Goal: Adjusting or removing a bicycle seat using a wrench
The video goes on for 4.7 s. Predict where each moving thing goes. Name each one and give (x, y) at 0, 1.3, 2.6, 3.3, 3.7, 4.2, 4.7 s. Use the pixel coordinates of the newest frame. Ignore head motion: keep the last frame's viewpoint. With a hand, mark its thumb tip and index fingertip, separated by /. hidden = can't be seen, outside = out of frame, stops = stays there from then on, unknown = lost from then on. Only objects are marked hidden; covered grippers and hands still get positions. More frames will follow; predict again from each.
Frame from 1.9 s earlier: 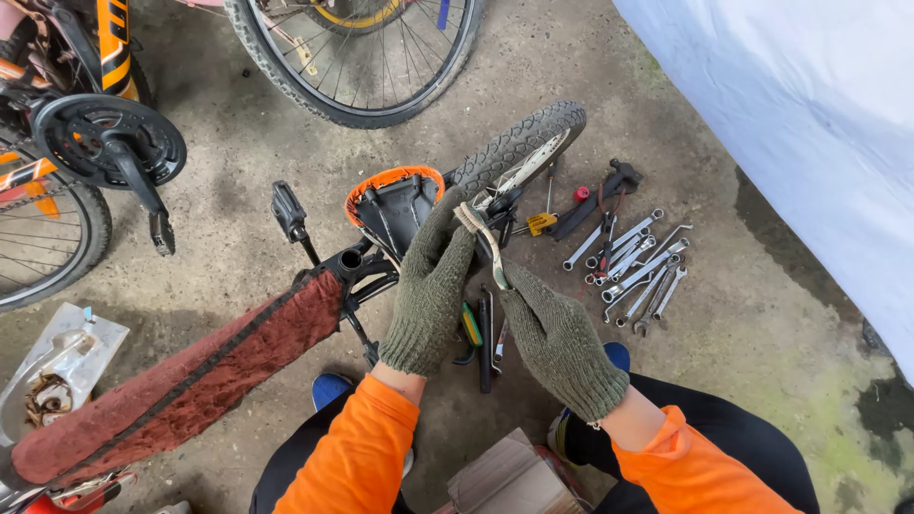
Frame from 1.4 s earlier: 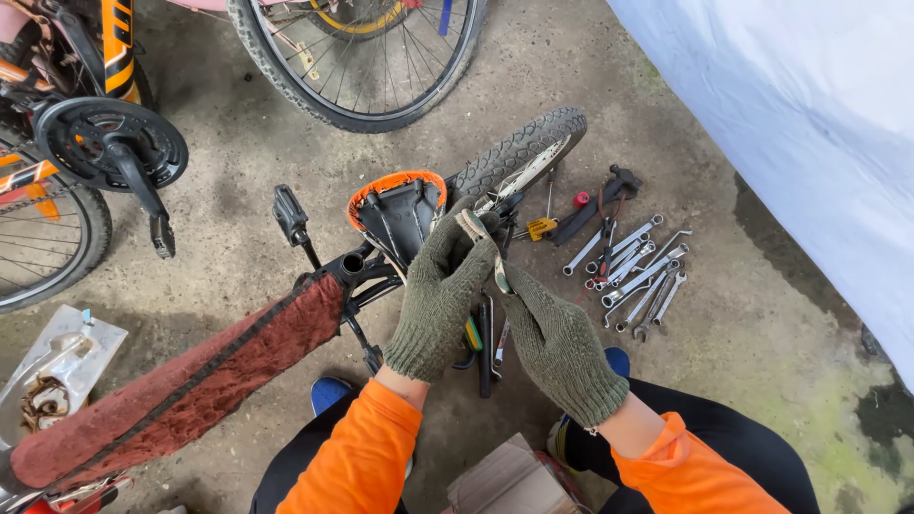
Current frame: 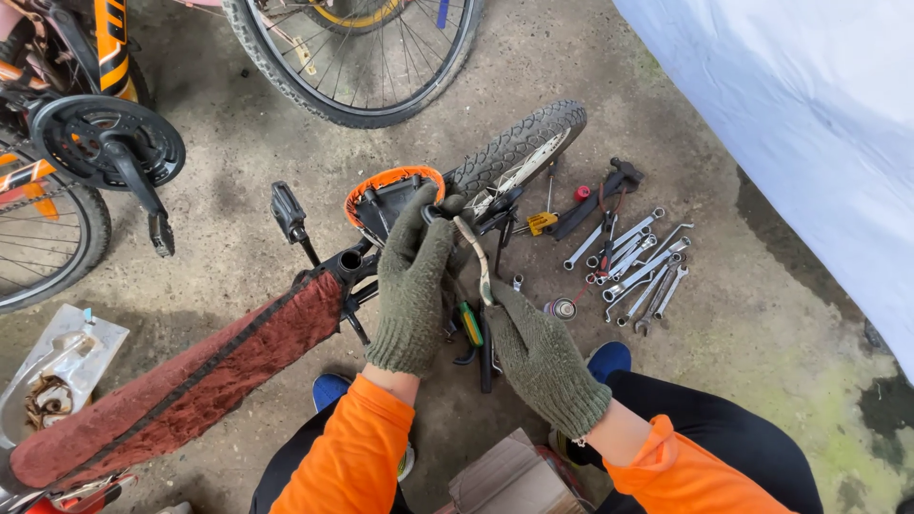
white and green toothbrush: (481, 258) (484, 258) (495, 253) (496, 250) (482, 242) (432, 229) (423, 233)
small dark metal seat clamp: (434, 214) (438, 214) (453, 217) (455, 220) (440, 217) (397, 213) (394, 211)
left hand: (442, 229)/(435, 189) (442, 224)/(430, 189) (447, 225)/(442, 194) (452, 233)/(443, 200) (434, 229)/(446, 196) (390, 232)/(397, 192) (386, 237)/(380, 195)
right hand: (493, 322)/(489, 286) (499, 338)/(489, 305) (506, 311)/(504, 282) (504, 306)/(503, 288) (496, 309)/(496, 280) (454, 283)/(445, 240) (444, 290)/(432, 241)

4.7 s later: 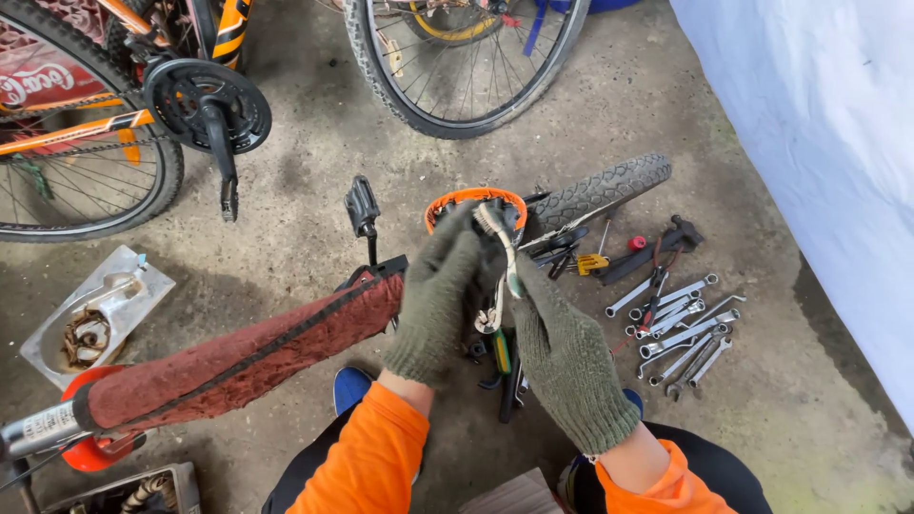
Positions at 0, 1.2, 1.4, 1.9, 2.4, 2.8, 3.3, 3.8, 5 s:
white and green toothbrush: (508, 250) (531, 264) (537, 264) (526, 274) (524, 272) (533, 267) (533, 265) (562, 247) (553, 248)
small dark metal seat clamp: (483, 223) (507, 218) (512, 219) (495, 214) (487, 217) (501, 217) (500, 227) (553, 242) (544, 260)
left hand: (473, 247)/(470, 205) (507, 241)/(503, 201) (514, 239)/(510, 199) (486, 226)/(488, 191) (472, 226)/(472, 186) (493, 232)/(497, 194) (480, 229)/(490, 198) (543, 256)/(537, 256) (551, 282)/(533, 233)
right hand: (518, 309)/(516, 260) (537, 330)/(537, 280) (535, 333)/(541, 283) (529, 344)/(534, 277) (525, 343)/(532, 279) (535, 338)/(542, 274) (539, 338)/(544, 274) (540, 321)/(565, 255) (548, 319)/(567, 262)

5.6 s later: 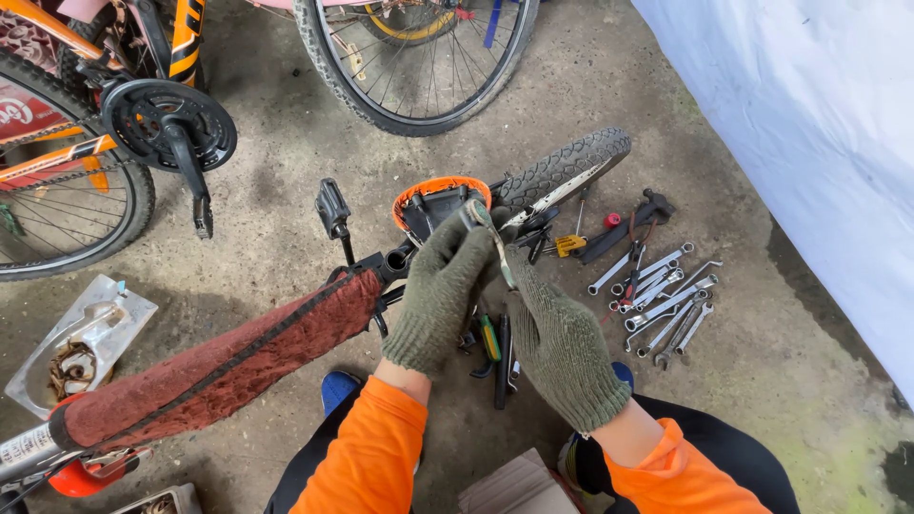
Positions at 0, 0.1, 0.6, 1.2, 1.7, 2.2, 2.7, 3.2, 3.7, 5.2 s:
white and green toothbrush: (498, 246) (492, 251) (485, 257) (501, 243) (499, 246) (489, 260) (486, 264) (504, 247) (500, 249) (501, 240)
small dark metal seat clamp: (470, 216) (454, 209) (437, 205) (472, 214) (464, 211) (444, 205) (442, 208) (473, 217) (459, 203) (464, 224)
left hand: (477, 240)/(473, 210) (460, 224)/(463, 197) (437, 222)/(457, 197) (476, 240)/(489, 216) (472, 235)/(489, 198) (452, 223)/(468, 187) (447, 226)/(464, 190) (485, 244)/(503, 205) (472, 233)/(463, 191) (474, 232)/(470, 230)
right hand: (516, 308)/(509, 255) (507, 317)/(503, 260) (500, 321)/(498, 268) (511, 305)/(509, 255) (507, 308)/(502, 253) (499, 325)/(497, 271) (495, 333)/(495, 273) (509, 312)/(507, 260) stops

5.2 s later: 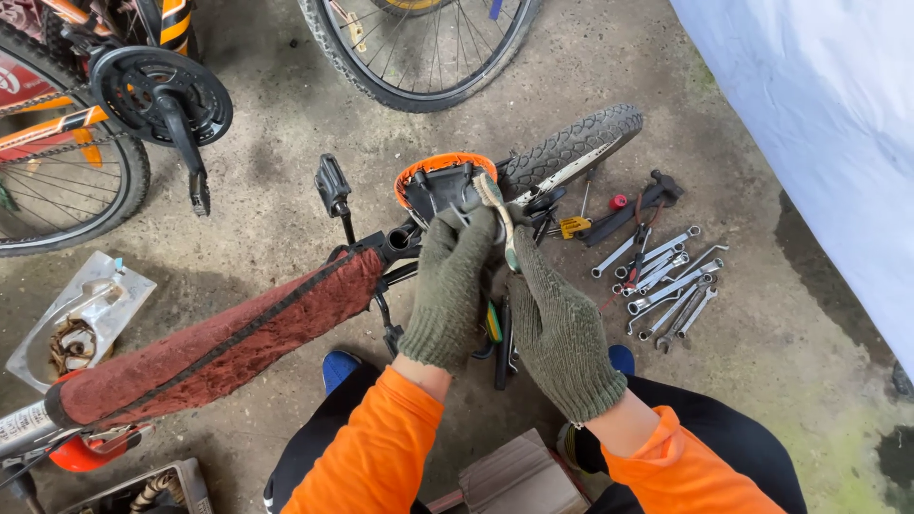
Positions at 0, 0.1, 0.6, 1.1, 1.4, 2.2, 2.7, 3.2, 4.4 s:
white and green toothbrush: (507, 224) (494, 236) (498, 235) (491, 236) (496, 233) (508, 221) (496, 235) (501, 232) (479, 249)
small dark metal seat clamp: (468, 207) (449, 198) (451, 199) (451, 202) (456, 214) (474, 203) (458, 197) (470, 195) (441, 190)
left hand: (480, 215)/(475, 214) (463, 199)/(453, 199) (466, 204)/(469, 198) (462, 204)/(477, 196) (469, 211)/(461, 219) (461, 216)/(470, 212) (436, 206)/(449, 185) (468, 213)/(468, 199) (433, 201)/(459, 190)
right hand: (513, 295)/(520, 246) (508, 304)/(504, 243) (509, 303)/(506, 247) (504, 303)/(506, 241) (512, 301)/(510, 240) (519, 298)/(532, 244) (505, 298)/(501, 261) (507, 298)/(506, 249) (493, 312)/(487, 262)

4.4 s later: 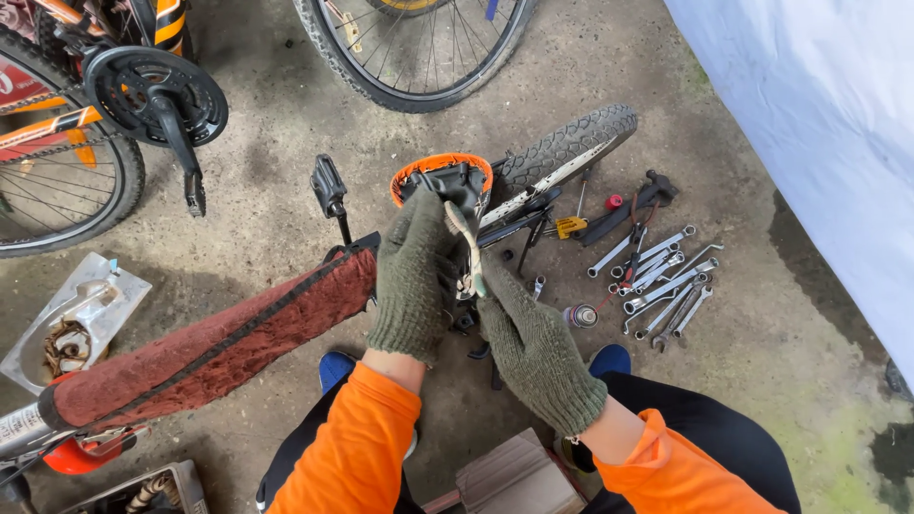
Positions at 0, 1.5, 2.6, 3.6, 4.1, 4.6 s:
white and green toothbrush: (473, 248) (472, 248) (474, 249) (474, 244) (499, 226) (497, 228)
small dark metal seat clamp: (434, 190) (433, 193) (435, 198) (431, 192) (463, 189) (467, 186)
left hand: (426, 201)/(452, 190) (409, 184)/(426, 183) (421, 197)/(440, 191) (410, 196)/(406, 209) (468, 203)/(460, 202) (473, 201)/(464, 179)
right hand: (487, 312)/(481, 262) (489, 308)/(483, 257) (485, 311)/(480, 261) (477, 311)/(484, 262) (498, 294)/(508, 249) (508, 298)/(510, 248)

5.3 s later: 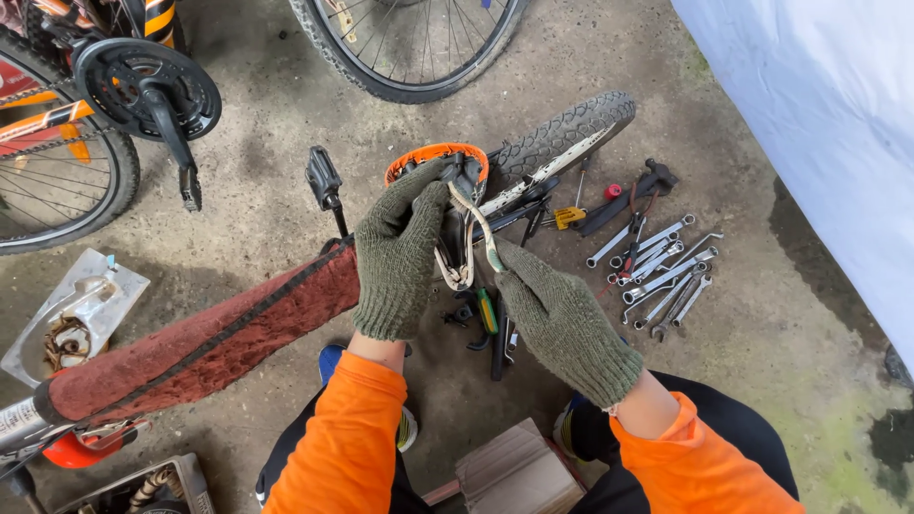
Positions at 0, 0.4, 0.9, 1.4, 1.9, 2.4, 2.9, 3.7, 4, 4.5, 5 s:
white and green toothbrush: (484, 227) (498, 228) (508, 232) (514, 219) (507, 229) (555, 180) (589, 158) (484, 229) (492, 228) (514, 198) (502, 208)
small dark metal seat clamp: (457, 181) (460, 188) (457, 192) (477, 211) (472, 219) (467, 209) (468, 206) (450, 195) (440, 200) (464, 193) (485, 208)
left hand: (441, 193)/(437, 169) (443, 192)/(443, 168) (435, 188)/(439, 170) (470, 216)/(499, 203) (454, 200)/(472, 203) (447, 195)/(467, 192) (447, 199)/(465, 194) (424, 206)/(426, 174) (404, 186)/(415, 162) (442, 197)/(432, 163) (464, 198)/(451, 173)
right hand: (505, 291)/(499, 250) (536, 278)/(527, 244) (550, 282)/(542, 250) (554, 255)/(540, 212) (554, 260)/(536, 219) (579, 238)/(574, 187) (599, 207)/(598, 171) (525, 292)/(498, 269) (522, 287)/(516, 261) (528, 251)/(526, 221) (517, 258)/(524, 227)

